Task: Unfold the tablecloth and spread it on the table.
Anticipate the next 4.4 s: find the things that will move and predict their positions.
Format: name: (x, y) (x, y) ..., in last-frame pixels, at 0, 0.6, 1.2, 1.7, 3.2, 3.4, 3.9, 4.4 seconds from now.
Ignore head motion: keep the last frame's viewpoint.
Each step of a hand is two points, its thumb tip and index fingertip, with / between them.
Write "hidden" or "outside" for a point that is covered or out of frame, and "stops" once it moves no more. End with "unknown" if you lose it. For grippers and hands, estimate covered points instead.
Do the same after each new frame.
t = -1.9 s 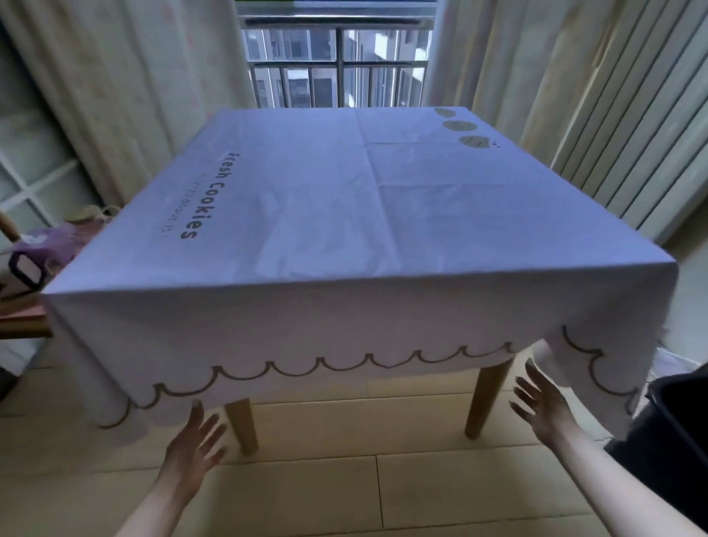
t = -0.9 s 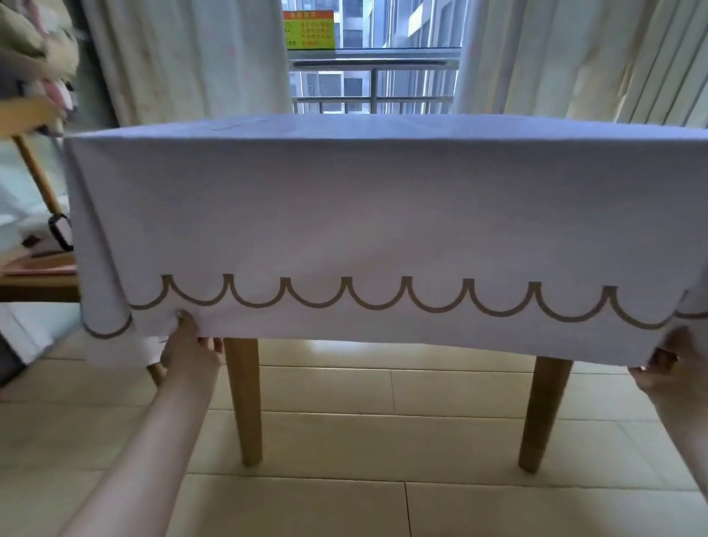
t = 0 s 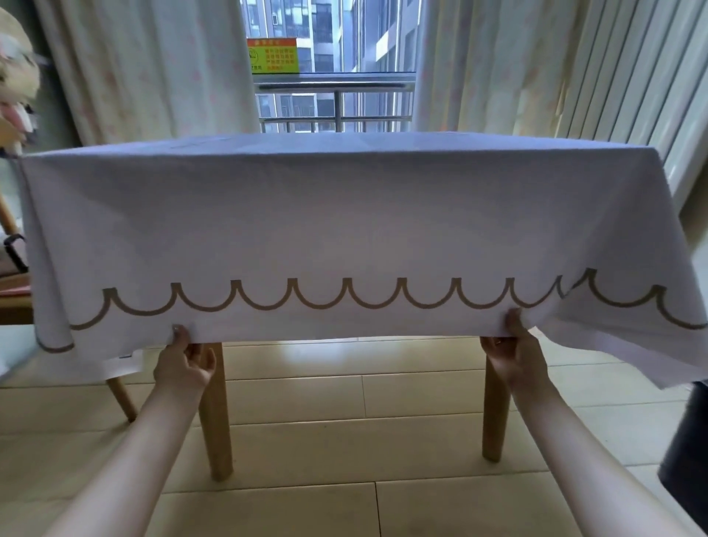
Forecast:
white tablecloth with cookie print: (348, 161) (341, 163) (347, 172) (341, 189) (334, 198) stops
left hand: (186, 322)/(185, 326) (152, 347)/(147, 350) (120, 354)/(118, 359) (132, 370)/(131, 373) (401, 158)/(387, 174) (472, 154)/(456, 157) (580, 128)/(539, 140) (555, 149)/(492, 140)
right hand: (512, 308)/(505, 301) (502, 329)/(497, 316) (557, 329)/(557, 332) (563, 339)/(563, 341) (490, 161)/(480, 165) (575, 155)/(565, 147) (611, 140)/(581, 147) (628, 144)/(573, 156)

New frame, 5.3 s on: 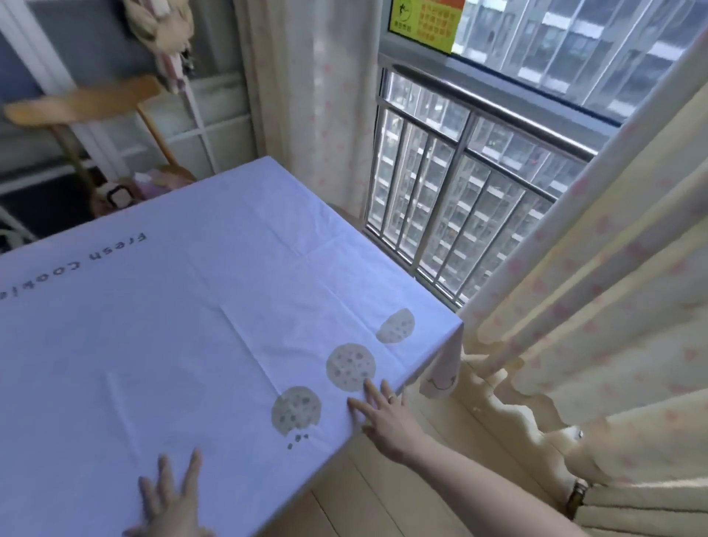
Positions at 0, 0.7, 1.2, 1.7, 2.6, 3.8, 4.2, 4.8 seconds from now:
white tablecloth with cookie print: (199, 327) (199, 327) (199, 327) (199, 327) (211, 321) stops
left hand: (213, 503)/(189, 438) outside outside outside outside outside outside outside
right hand: (366, 420)/(352, 394) (415, 378)/(402, 346) (434, 448)/(420, 410) (387, 421)/(393, 411) (394, 405)/(389, 389) (402, 393)/(403, 398) (405, 392)/(406, 395) (413, 392)/(410, 399)

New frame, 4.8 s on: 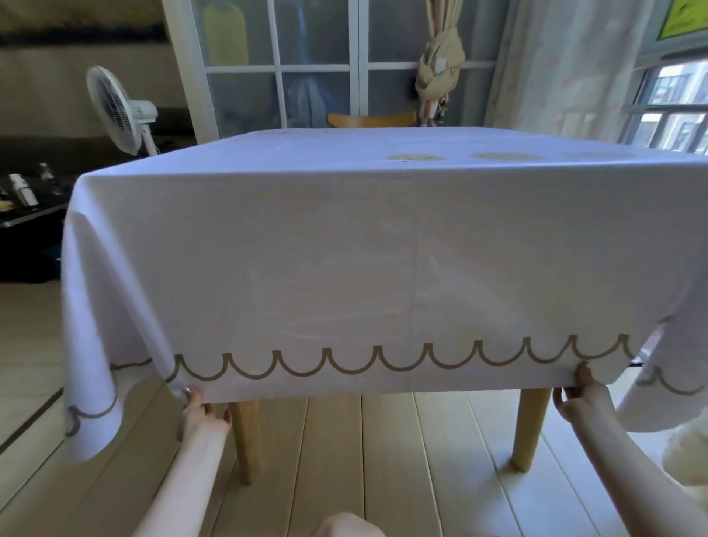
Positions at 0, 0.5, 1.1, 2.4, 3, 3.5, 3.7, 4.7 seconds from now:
left hand: (200, 381)/(207, 383) (281, 316)/(252, 301) (367, 139)/(343, 164) (510, 177)/(482, 151) (494, 172)/(477, 141) (551, 142)/(509, 170) (644, 137)/(604, 175) (672, 183)/(668, 181)
right hand: (592, 356)/(583, 370) (564, 294)/(600, 277) (528, 136)/(516, 154) (637, 182)/(612, 187) (643, 175)/(605, 189) (654, 109)/(623, 128) (636, 147)/(620, 162) (546, 166)/(545, 173)

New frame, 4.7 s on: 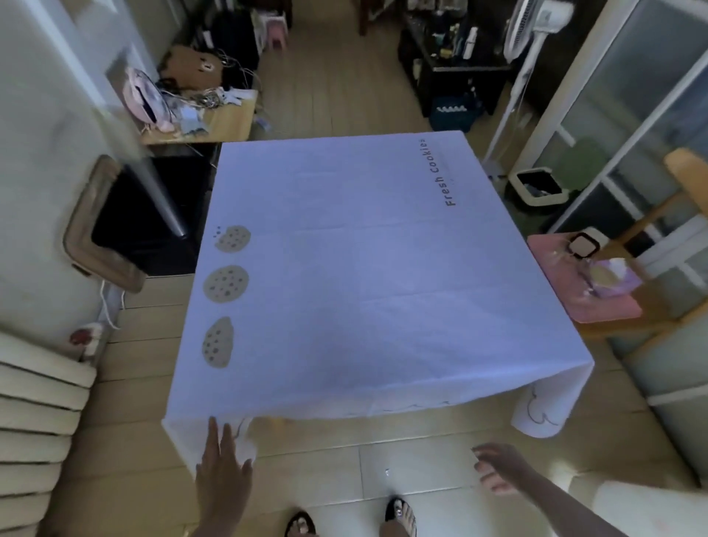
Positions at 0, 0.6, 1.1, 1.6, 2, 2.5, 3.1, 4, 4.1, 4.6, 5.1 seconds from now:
white tablecloth with cookie print: (360, 260) (360, 260) (365, 259) (365, 272) (370, 269) (351, 256) (363, 260) (346, 271) stops
left hand: (251, 462)/(224, 425) (218, 455)/(206, 455) (205, 444)/(201, 447) (165, 508)/(158, 511) (154, 518)/(151, 527) (195, 527)/(179, 532) (334, 429)/(318, 390) (540, 310)/(519, 278) (548, 326)/(522, 290) (586, 352)/(540, 312) (593, 332)/(553, 317)

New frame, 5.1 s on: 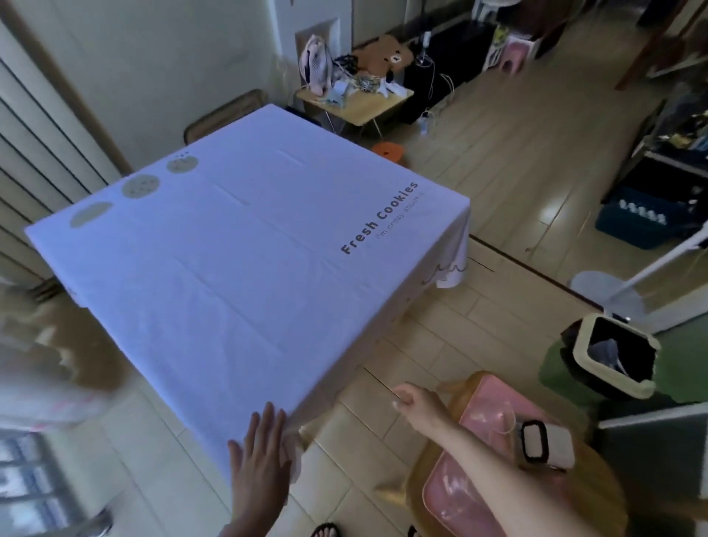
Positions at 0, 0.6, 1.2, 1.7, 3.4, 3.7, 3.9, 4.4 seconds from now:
white tablecloth with cookie print: (249, 249) (249, 249) (249, 249) (277, 278) hidden hidden hidden (300, 258)
left hand: (283, 467)/(281, 417) (329, 468)/(303, 457) (300, 431)/(314, 418) (351, 466)/(353, 464) unknown
right hand: (394, 403)/(392, 394) (423, 338)/(418, 333) (398, 322)/(395, 328) (401, 345)/(395, 353) unknown

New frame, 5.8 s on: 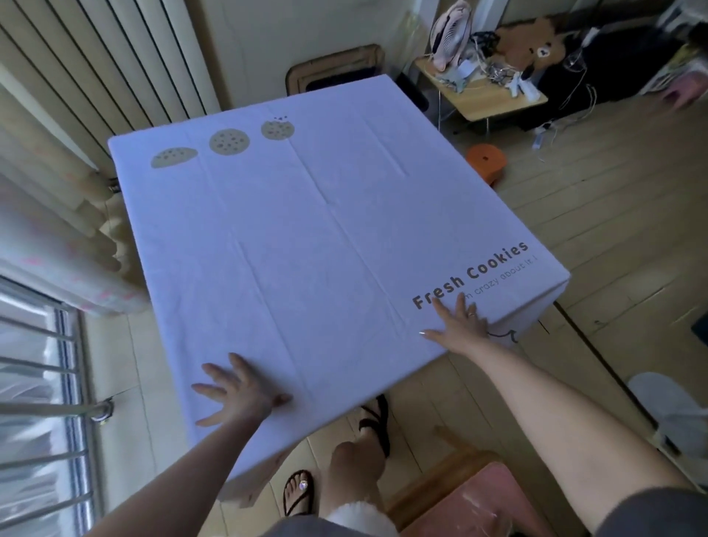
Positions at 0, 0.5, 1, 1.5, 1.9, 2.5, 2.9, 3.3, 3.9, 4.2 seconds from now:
white tablecloth with cookie print: (310, 244) (332, 235) (351, 228) (361, 222) (358, 225) (355, 220) (358, 220) (351, 218) stops
left hand: (288, 387)/(230, 357) (287, 387)/(234, 371) (346, 389)/(283, 365) (366, 360)/(296, 345) (369, 360)/(308, 327) (329, 368)/(258, 342) (308, 330)/(242, 299) (303, 327)/(244, 297) (298, 325)/(240, 296) (297, 327)/(239, 297)
right hand: (419, 333)/(436, 298) (503, 293)/(506, 259) (508, 284)/(502, 236) (502, 296)/(497, 242) (501, 298)/(500, 248) (473, 293)/(473, 241) (461, 275)/(460, 233) (449, 275)/(450, 231) stops

